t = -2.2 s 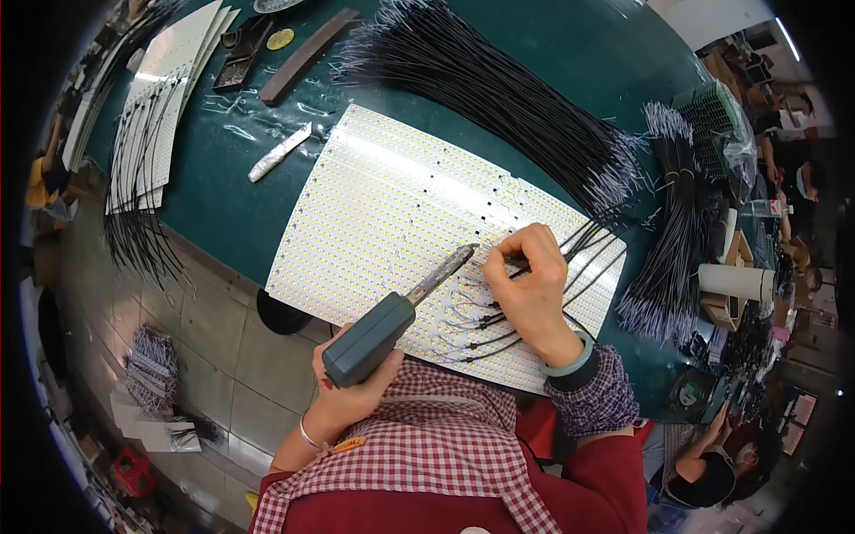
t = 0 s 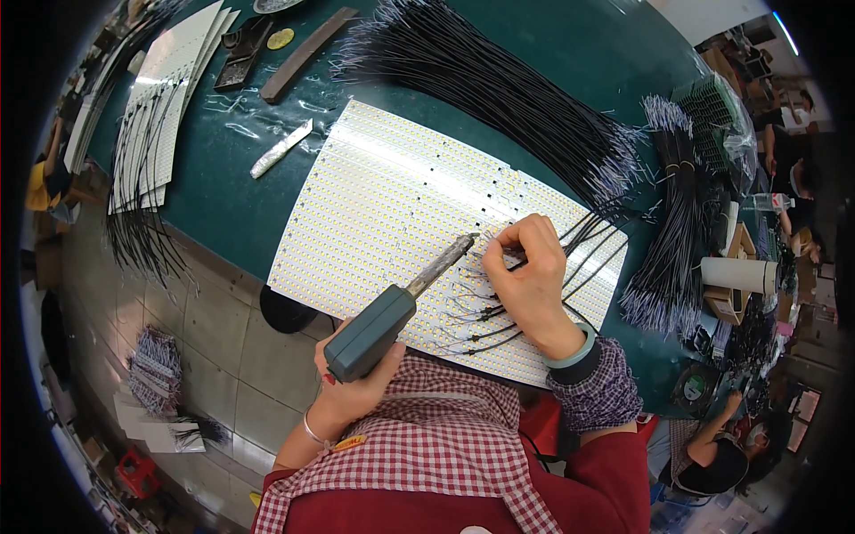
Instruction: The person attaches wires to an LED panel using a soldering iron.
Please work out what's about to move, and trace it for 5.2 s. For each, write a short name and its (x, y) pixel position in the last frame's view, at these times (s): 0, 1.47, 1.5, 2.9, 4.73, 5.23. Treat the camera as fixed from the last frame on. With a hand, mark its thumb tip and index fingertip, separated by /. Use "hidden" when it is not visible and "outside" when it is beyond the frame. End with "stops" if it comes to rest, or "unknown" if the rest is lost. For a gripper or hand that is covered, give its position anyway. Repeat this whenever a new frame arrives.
dark green soldering gun: (386, 319) (379, 317) (379, 318) (365, 318) (361, 281) (376, 287)
left hand: (398, 346)/(390, 328) (397, 351)/(385, 322) (397, 350)/(386, 321) (386, 347)/(377, 328) (389, 322)/(373, 298) (398, 331)/(381, 313)

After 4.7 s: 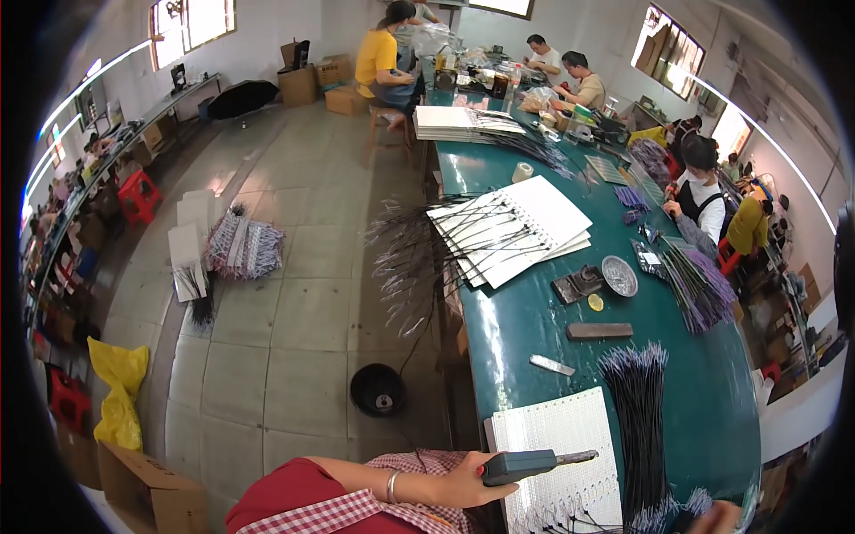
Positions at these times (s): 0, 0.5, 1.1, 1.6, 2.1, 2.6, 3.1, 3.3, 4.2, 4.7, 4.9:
dark green soldering gun: (530, 463) (521, 471) (524, 481) (524, 484) (525, 488) (521, 484) (524, 483) (524, 484) (523, 489) (537, 489) (536, 482)
left hand: (517, 491)/(521, 474) (505, 498)/(505, 483) (514, 502)/(520, 489) (513, 505)/(517, 495) (511, 505)/(517, 496) (511, 503)/(516, 494) (514, 502)/(516, 496) (513, 503)/(518, 493) (511, 505)/(516, 497) (520, 506)/(526, 488) (523, 507)/(523, 491)
right hand: (686, 504)/(690, 502) (590, 506)/(591, 509) (579, 507)/(582, 509) stops

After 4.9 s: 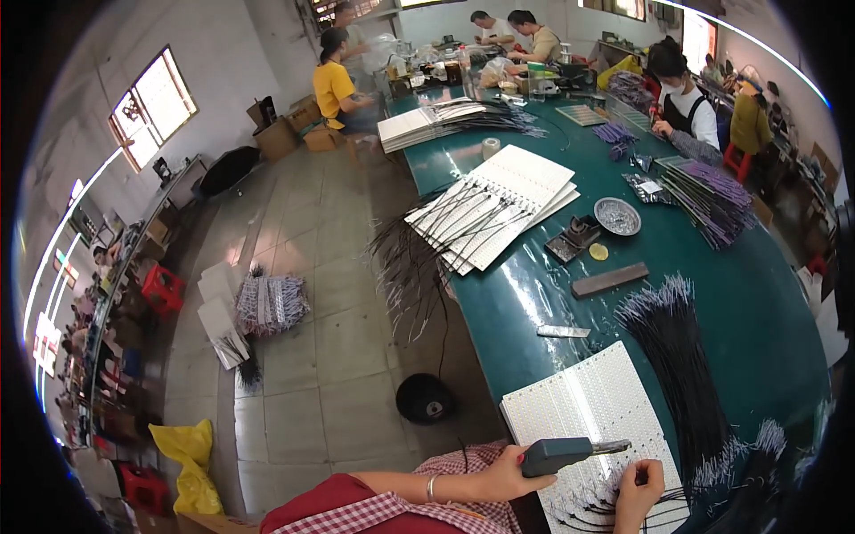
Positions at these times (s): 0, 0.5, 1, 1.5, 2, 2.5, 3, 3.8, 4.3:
dark green soldering gun: (568, 451) (573, 444) (570, 458) (552, 460) (556, 461) (545, 453) (533, 451) (502, 454) (508, 432)
left hand: (557, 481)/(557, 464) (562, 473)/(563, 457) (551, 482)/(554, 463) (538, 488)/(541, 467) (544, 481)/(548, 471) (536, 480)/(540, 467) (525, 478)/(532, 459) (498, 481)/(502, 462) (506, 465)/(509, 446)
right hand: (635, 469)/(637, 472) (636, 459)/(640, 459) (634, 468)/(636, 469) (628, 466)/(631, 469) (627, 464)/(630, 469) (628, 464)/(630, 468) (627, 464)/(633, 461) (619, 462)/(625, 462) (614, 474)/(621, 466)

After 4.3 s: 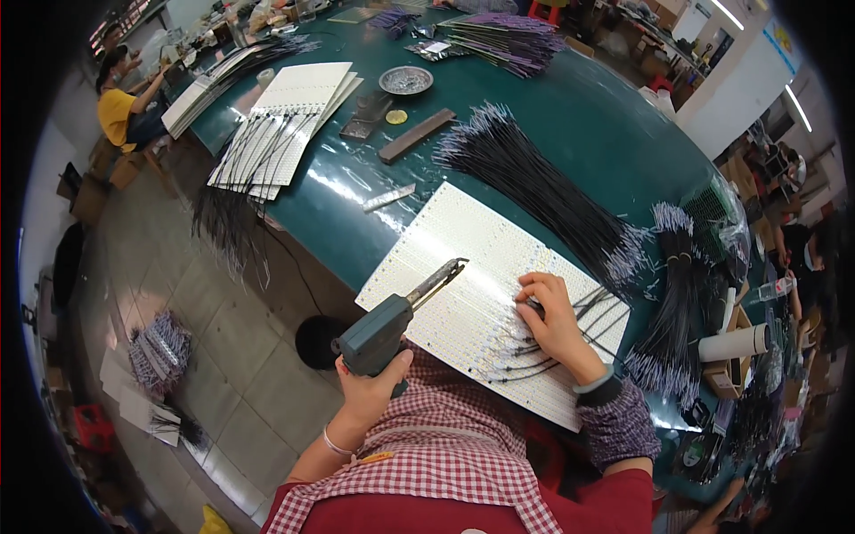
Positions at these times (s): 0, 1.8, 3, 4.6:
dark green soldering gun: (389, 320) (444, 273) (452, 302) (462, 310)
left hand: (410, 352)/(399, 333) (453, 308)/(443, 290) (462, 334)/(454, 319) (468, 337)/(462, 325)

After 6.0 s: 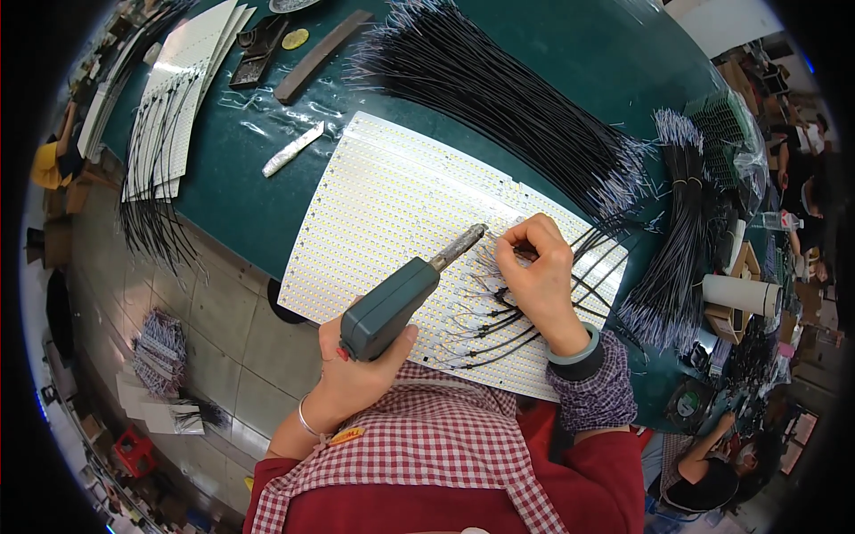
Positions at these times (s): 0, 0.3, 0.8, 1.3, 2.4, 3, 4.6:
dark green soldering gun: (405, 292) (407, 293) (394, 295) (382, 287) (301, 266) (328, 278) (404, 275)
left hand: (412, 330)/(405, 317) (414, 331)/(406, 316) (408, 332)/(399, 326) (399, 326)/(389, 317) (328, 305)/(317, 287) (357, 317)/(342, 292) (420, 315)/(409, 310)
right hand: (504, 242)/(511, 245) (505, 242)/(511, 245) (506, 242)/(511, 243) (511, 251)/(509, 243) (387, 80)/(388, 76) (499, 183)/(510, 181) unknown

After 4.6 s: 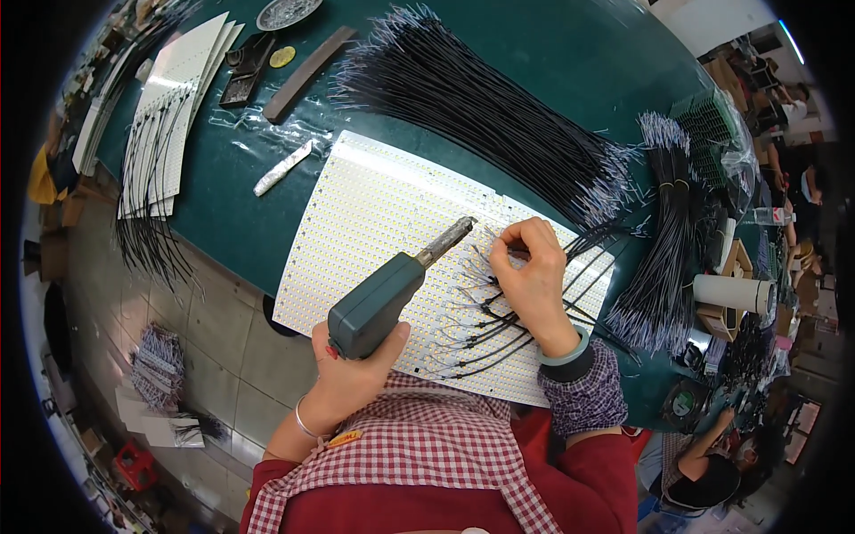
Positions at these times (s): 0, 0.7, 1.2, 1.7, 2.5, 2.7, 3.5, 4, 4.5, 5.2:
dark green soldering gun: (391, 290) (392, 289) (401, 290) (405, 290) (360, 288) (347, 286) (265, 275) (289, 275) (302, 284) (402, 274)
black lead wire: hidden hidden hidden hidden hidden hidden hidden (487, 139) (604, 195) (576, 237)
left hand: (408, 328)/(397, 323) (405, 327)/(395, 325) (410, 329)/(401, 321) (412, 327)/(403, 316) (382, 326)/(368, 303) (370, 325)/(356, 301) (296, 304)/(279, 285) (320, 308)/(297, 283) (336, 318)/(315, 290) (412, 315)/(402, 307)

